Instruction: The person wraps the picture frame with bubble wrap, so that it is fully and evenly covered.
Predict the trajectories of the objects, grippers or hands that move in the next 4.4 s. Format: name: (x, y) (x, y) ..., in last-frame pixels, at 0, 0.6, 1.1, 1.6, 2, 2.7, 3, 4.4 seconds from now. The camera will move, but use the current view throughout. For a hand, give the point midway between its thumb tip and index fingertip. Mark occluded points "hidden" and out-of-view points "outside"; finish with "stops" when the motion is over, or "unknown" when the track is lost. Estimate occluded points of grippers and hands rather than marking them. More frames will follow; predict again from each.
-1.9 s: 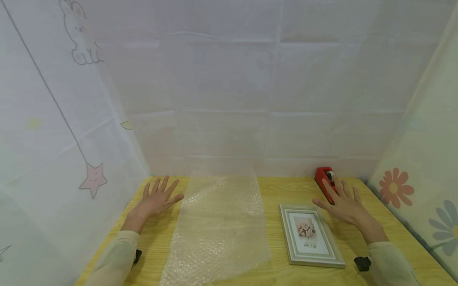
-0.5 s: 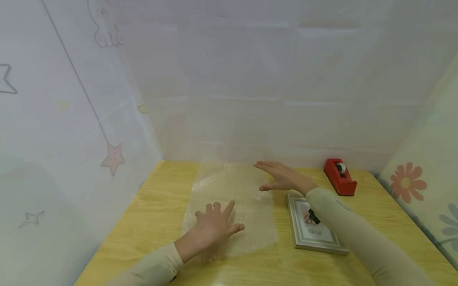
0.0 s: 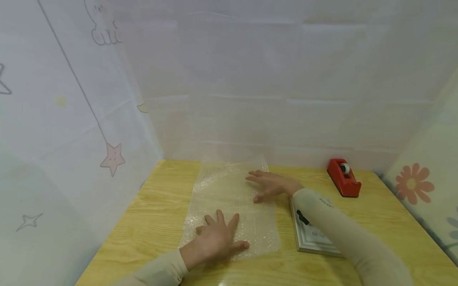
clear bubble wrap sheet: (233, 207) (239, 208) (245, 208) (250, 208) (255, 207) stops
silver picture frame: (317, 226) (317, 226) (317, 226) (317, 226) (317, 226) (317, 226) (317, 226) (339, 252)
left hand: (237, 229) (241, 232) (243, 233) (244, 232) (246, 231) (251, 230) (251, 231) (306, 232)
right hand: (245, 189) (255, 193) (266, 198) (275, 202) (283, 204) (290, 205) (295, 204) (354, 226)

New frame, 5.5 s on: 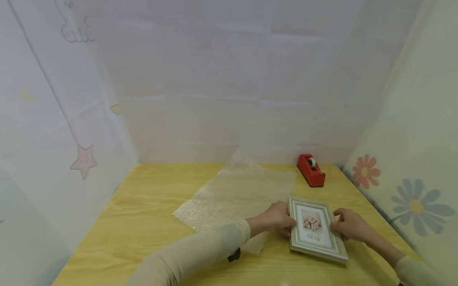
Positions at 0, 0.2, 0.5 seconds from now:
silver picture frame: (315, 227) (318, 222) (321, 206)
left hand: (287, 226) (287, 220) (288, 207)
right hand: (327, 220) (330, 214) (333, 198)

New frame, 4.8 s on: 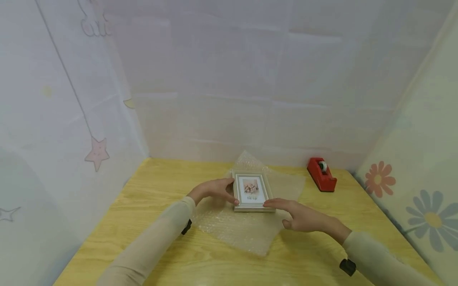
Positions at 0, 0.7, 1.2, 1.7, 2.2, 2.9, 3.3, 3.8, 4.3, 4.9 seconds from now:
clear bubble wrap sheet: (248, 204) (248, 204) (249, 202) (249, 201) (249, 195) (248, 191) stops
left hand: (232, 191) (232, 192) (232, 192) (232, 191) (231, 191) (229, 184) (226, 181) (227, 175) (240, 186) (246, 192)
right hand: (267, 213) (258, 229) (256, 228) (254, 223) (259, 213) (253, 194) (251, 188) (249, 190) (248, 191) (250, 187)

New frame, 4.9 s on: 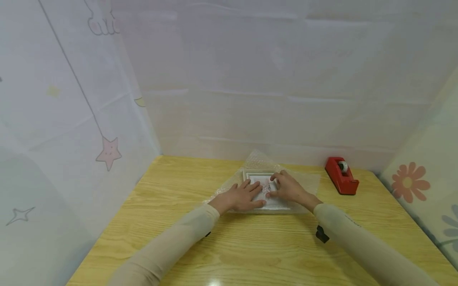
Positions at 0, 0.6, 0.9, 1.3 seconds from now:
right hand: (262, 188) (263, 181) (264, 167) (264, 156)

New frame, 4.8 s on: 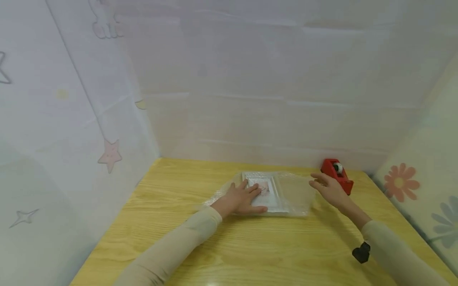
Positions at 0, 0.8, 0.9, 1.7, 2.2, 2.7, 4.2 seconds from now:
right hand: (304, 178) (308, 183) (305, 181) (291, 172) (282, 167) (269, 170) (250, 177)

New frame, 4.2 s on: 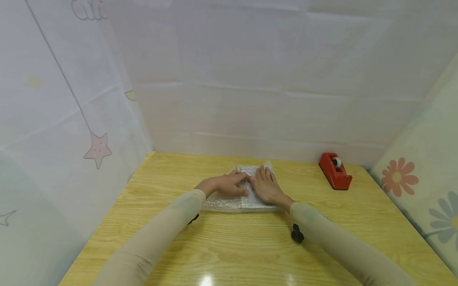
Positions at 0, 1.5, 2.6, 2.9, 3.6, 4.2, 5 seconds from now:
left hand: (244, 186) (244, 183) (244, 183) (244, 183) (222, 175) (210, 191) (219, 180)
right hand: (249, 172) (244, 176) (248, 187) unknown

